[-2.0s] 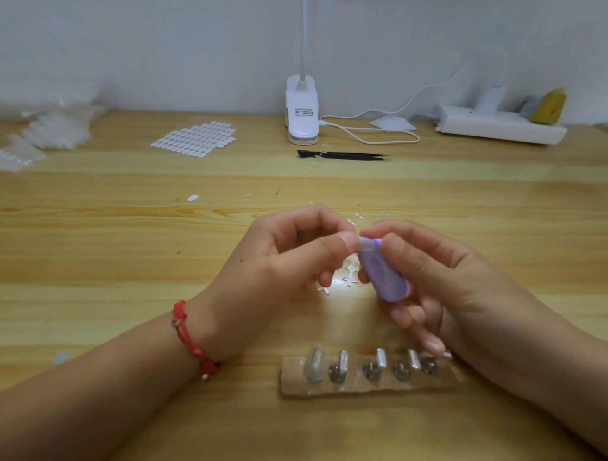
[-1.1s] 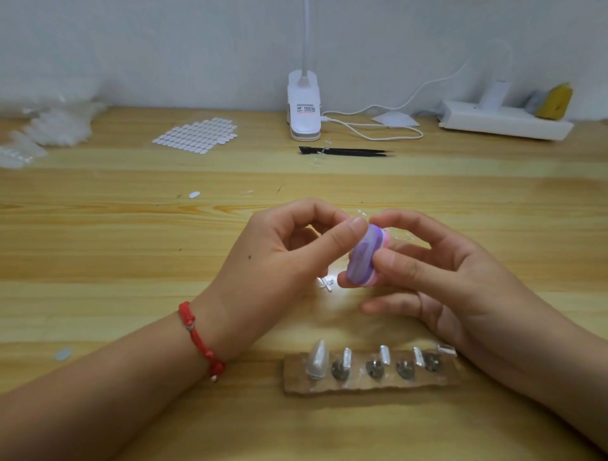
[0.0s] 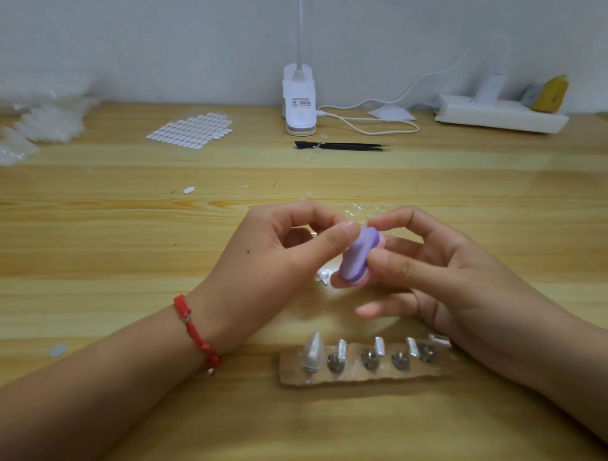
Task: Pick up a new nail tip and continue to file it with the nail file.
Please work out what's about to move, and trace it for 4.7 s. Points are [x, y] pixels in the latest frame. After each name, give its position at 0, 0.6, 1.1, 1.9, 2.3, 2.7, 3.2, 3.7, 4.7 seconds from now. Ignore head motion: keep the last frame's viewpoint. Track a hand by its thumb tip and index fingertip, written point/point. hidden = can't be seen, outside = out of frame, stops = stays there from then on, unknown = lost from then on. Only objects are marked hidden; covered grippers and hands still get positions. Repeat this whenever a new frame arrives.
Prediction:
purple oval nail buffer: [360, 255] [364, 249] [366, 243] [364, 246] [363, 249] [364, 248] [366, 247] [365, 245] [370, 236]
left hand: [366, 231]/[362, 245] [361, 229]/[356, 243] [370, 224]/[352, 241] [372, 226]/[357, 242] [370, 225]/[356, 243] [370, 225]/[356, 237] [378, 229]/[361, 241] [364, 217]/[358, 237] [365, 225]/[361, 244]
right hand: [364, 260]/[358, 235] [378, 252]/[355, 227] [377, 244]/[356, 221] [373, 243]/[350, 223] [377, 243]/[343, 221] [380, 241]/[345, 218] [377, 238]/[346, 217] [378, 240]/[346, 218] [381, 239]/[366, 215]

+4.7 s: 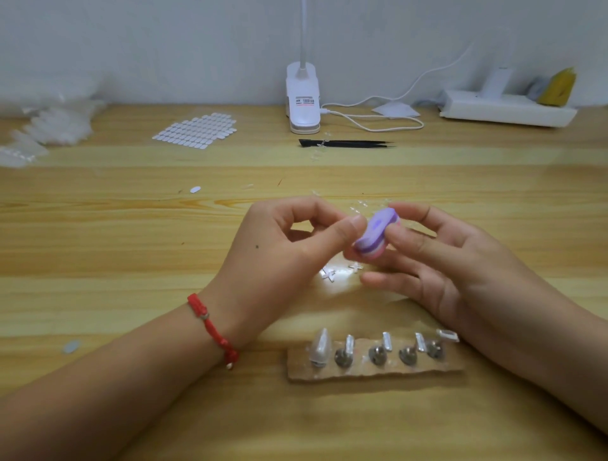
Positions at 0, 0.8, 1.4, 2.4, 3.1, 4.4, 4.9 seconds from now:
purple oval nail buffer: [376, 232] [374, 233] [372, 233] [370, 237] [385, 218] [378, 225] [395, 209]
clear nail tip: hidden hidden [358, 222] [355, 228] [362, 235] [357, 232] hidden
left hand: [372, 221]/[367, 240] [361, 221]/[356, 243] [358, 214]/[346, 234] [356, 212]/[351, 232] [362, 222]/[356, 237] [361, 220]/[358, 235] [370, 221]/[362, 235]
right hand: [387, 235]/[372, 211] [392, 239]/[375, 213] [389, 240]/[374, 211] [389, 245]/[367, 217] [405, 229]/[391, 198] [403, 227]/[389, 201] [409, 218]/[401, 193]

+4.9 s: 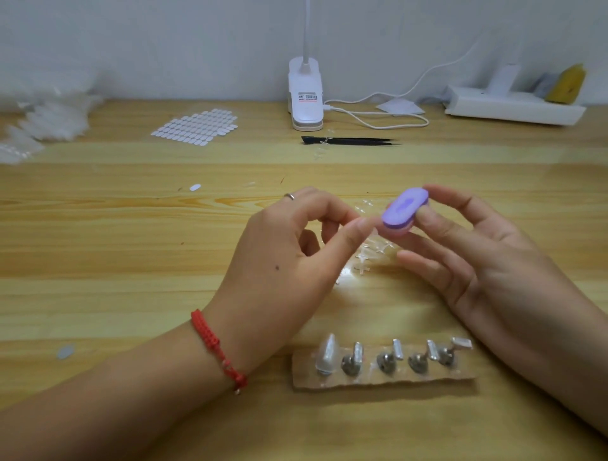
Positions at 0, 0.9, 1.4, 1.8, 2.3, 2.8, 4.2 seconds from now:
purple oval nail buffer: [405, 209] [396, 214] [399, 211] [379, 239] [382, 239] [378, 245] [455, 242]
clear nail tip: hidden hidden hidden [366, 235] [375, 245] hidden [396, 236]
left hand: [378, 221]/[370, 236] [374, 220]/[366, 241] [380, 226]/[368, 247] [369, 216]/[364, 237] [375, 225]/[369, 246] [352, 189]/[344, 211] [399, 243]/[398, 224]
right hand: [420, 219]/[410, 192] [418, 221]/[404, 194] [420, 223]/[406, 195] [392, 236]/[380, 203] [394, 230]/[367, 207] [382, 251]/[372, 223] [404, 231]/[390, 257]

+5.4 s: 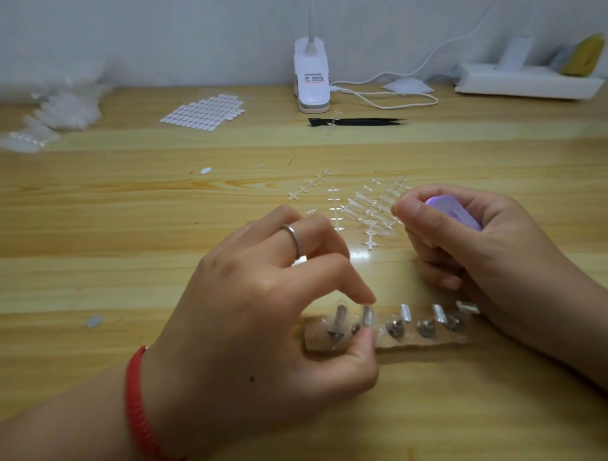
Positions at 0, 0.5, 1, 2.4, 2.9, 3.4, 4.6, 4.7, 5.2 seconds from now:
purple oval nail buffer: [452, 212] [454, 211] [457, 207] [486, 215] [485, 214] [492, 211] [474, 198] [473, 198] [467, 203]
clear plastic strip of nail tips: [367, 216] [367, 216] [367, 216] [380, 212] [376, 213] [380, 201] [403, 188] [402, 189] [403, 197]
left hand: [369, 326]/[365, 303] [378, 355]/[385, 289] [385, 320]/[381, 284] [389, 239]/[379, 200] [397, 240]/[378, 198] [407, 228]/[387, 175] [378, 199]/[377, 211] [376, 199]/[374, 215] [382, 207]/[381, 218]
right hand: [396, 215]/[397, 228] [401, 209]/[397, 225] [386, 209]/[401, 224] [450, 165]/[431, 179] [447, 165]/[428, 182] [458, 162]/[445, 178] [407, 204]/[398, 205] [410, 204]/[396, 203] [415, 216]/[402, 225]

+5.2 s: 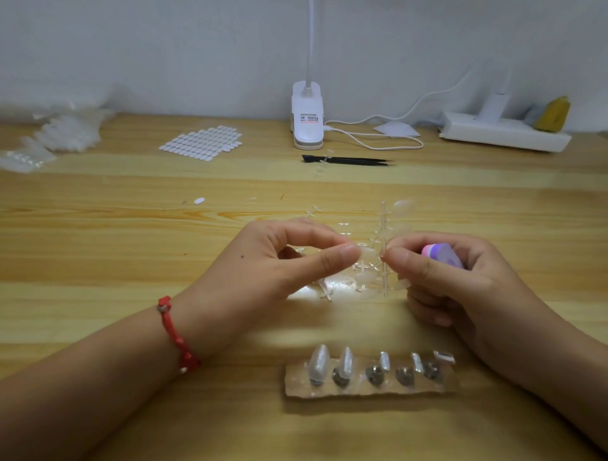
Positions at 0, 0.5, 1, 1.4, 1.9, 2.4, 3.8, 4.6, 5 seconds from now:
purple oval nail buffer: [443, 257] [448, 255] [445, 256] [433, 258] [426, 264] [395, 248] [353, 275] [351, 274] [363, 256]
clear plastic strip of nail tips: [384, 249] [385, 246] [380, 248] [342, 283] stops
clear nail tip: [367, 253] [366, 251] [364, 251] [344, 226] [367, 259] [356, 239] [343, 239] stops
left hand: [364, 256]/[365, 263] [369, 255]/[359, 266] [368, 262]/[354, 269] [338, 235]/[342, 239] [385, 267]/[369, 267] [355, 241]/[359, 253] [343, 229]/[330, 265] stops
right hand: [395, 266]/[384, 272] [378, 261]/[387, 266] [386, 259]/[381, 257] [425, 230]/[372, 238] [374, 263]/[370, 275] [406, 245]/[359, 227] [378, 288]/[352, 246] [374, 286]/[352, 246] [388, 270]/[364, 233]

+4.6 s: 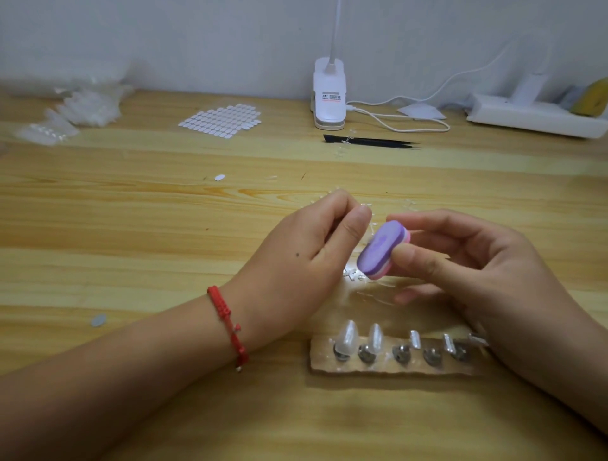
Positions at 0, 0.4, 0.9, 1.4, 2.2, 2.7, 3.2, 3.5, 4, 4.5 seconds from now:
purple oval nail buffer: [383, 250] [396, 232] [388, 241] [388, 241] [387, 244] [395, 235] [386, 248] [388, 242] [382, 250] [439, 239]
clear nail tip: [370, 216] [372, 217] [371, 215] [372, 216] [378, 222] [383, 221] [382, 224] [385, 225] [381, 221] [396, 222]
left hand: [368, 208]/[353, 245] [372, 208]/[355, 244] [371, 206]/[355, 244] [375, 207]/[357, 243] [377, 213]/[361, 244] [383, 213]/[366, 247] [382, 214]/[366, 247] [385, 218]/[370, 250] [381, 212]/[365, 244] [403, 219]/[391, 249]
right hand: [407, 263]/[384, 221] [423, 246]/[397, 209] [414, 255]/[390, 213] [417, 256]/[393, 215] [411, 259]/[394, 219] [420, 247]/[399, 215] [402, 251]/[383, 221] [409, 249]/[390, 216] [401, 259]/[381, 224] [413, 225]/[394, 236]

